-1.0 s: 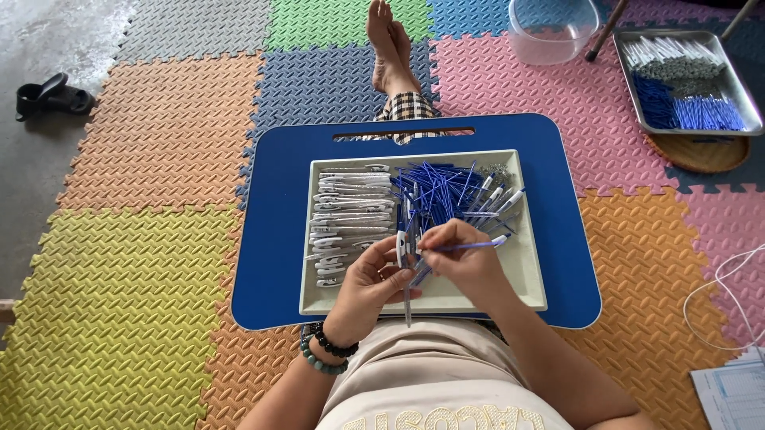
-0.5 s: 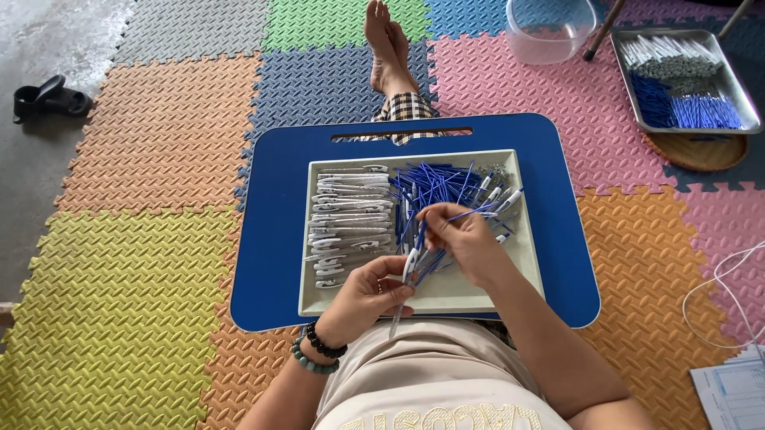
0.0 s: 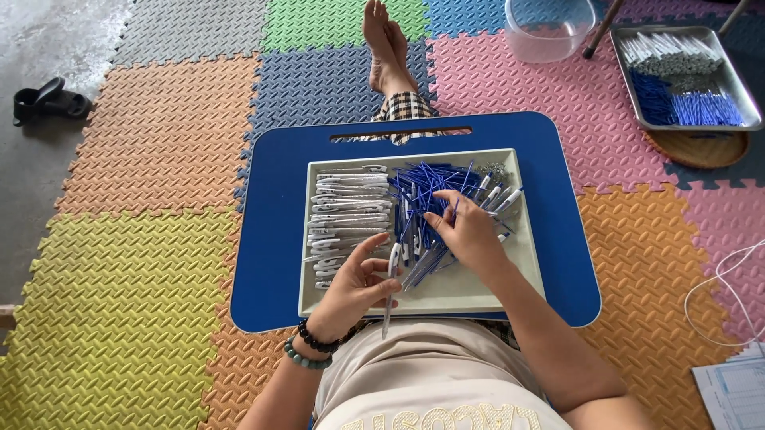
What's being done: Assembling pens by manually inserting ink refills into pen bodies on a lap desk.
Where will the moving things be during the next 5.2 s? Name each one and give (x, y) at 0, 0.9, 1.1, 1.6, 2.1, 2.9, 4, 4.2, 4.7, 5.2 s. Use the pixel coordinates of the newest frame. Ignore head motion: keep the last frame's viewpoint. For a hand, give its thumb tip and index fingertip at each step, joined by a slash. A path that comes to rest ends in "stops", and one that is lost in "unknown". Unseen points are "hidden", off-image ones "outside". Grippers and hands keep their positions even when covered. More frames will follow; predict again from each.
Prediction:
white pen with clip: (391, 288) (357, 285) (352, 286) (345, 265) (336, 218) (338, 212) stops
blue ink refill: (455, 213) (425, 246) (430, 238) (460, 199) (535, 156) (544, 148) (423, 228) (407, 267) (434, 257) (471, 216)
white pen with clip: (405, 235) (405, 235) (405, 235) (405, 235) (405, 235) (405, 235) (405, 235) (402, 236) (408, 240) (410, 258)
left hand: (399, 281)/(386, 235) (365, 266)/(372, 262) (361, 267)/(368, 264) (338, 247)/(356, 241) (334, 220)/(328, 212) (337, 224)/(335, 213) (400, 272)/(404, 267) (372, 269)/(375, 265) (320, 259)/(315, 232) (388, 265)/(397, 243)
right hand: (425, 217)/(434, 202) (407, 244)/(392, 244) (421, 229)/(406, 231) (471, 190)/(459, 196) (521, 144)/(517, 154) (530, 138)/(524, 151) (424, 236)/(424, 225) (411, 251)/(408, 260) (412, 264)/(407, 260) (431, 235)/(432, 222)

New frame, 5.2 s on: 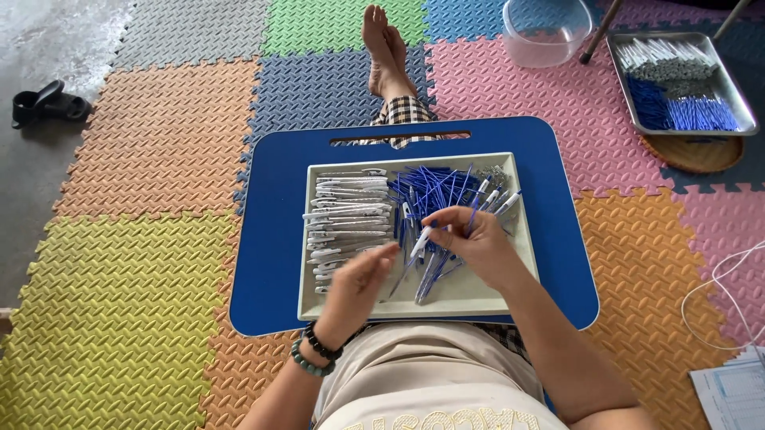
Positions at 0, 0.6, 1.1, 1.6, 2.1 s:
blue ink refill: (471, 219) (470, 218) (448, 260) (452, 265) (460, 273)
left hand: (387, 266)/(397, 245) (401, 269)/(407, 246) stops
right hand: (431, 237)/(432, 224) (454, 215)/(432, 238) (414, 264)/(420, 259) (410, 266)/(422, 264) (418, 259)/(428, 256)

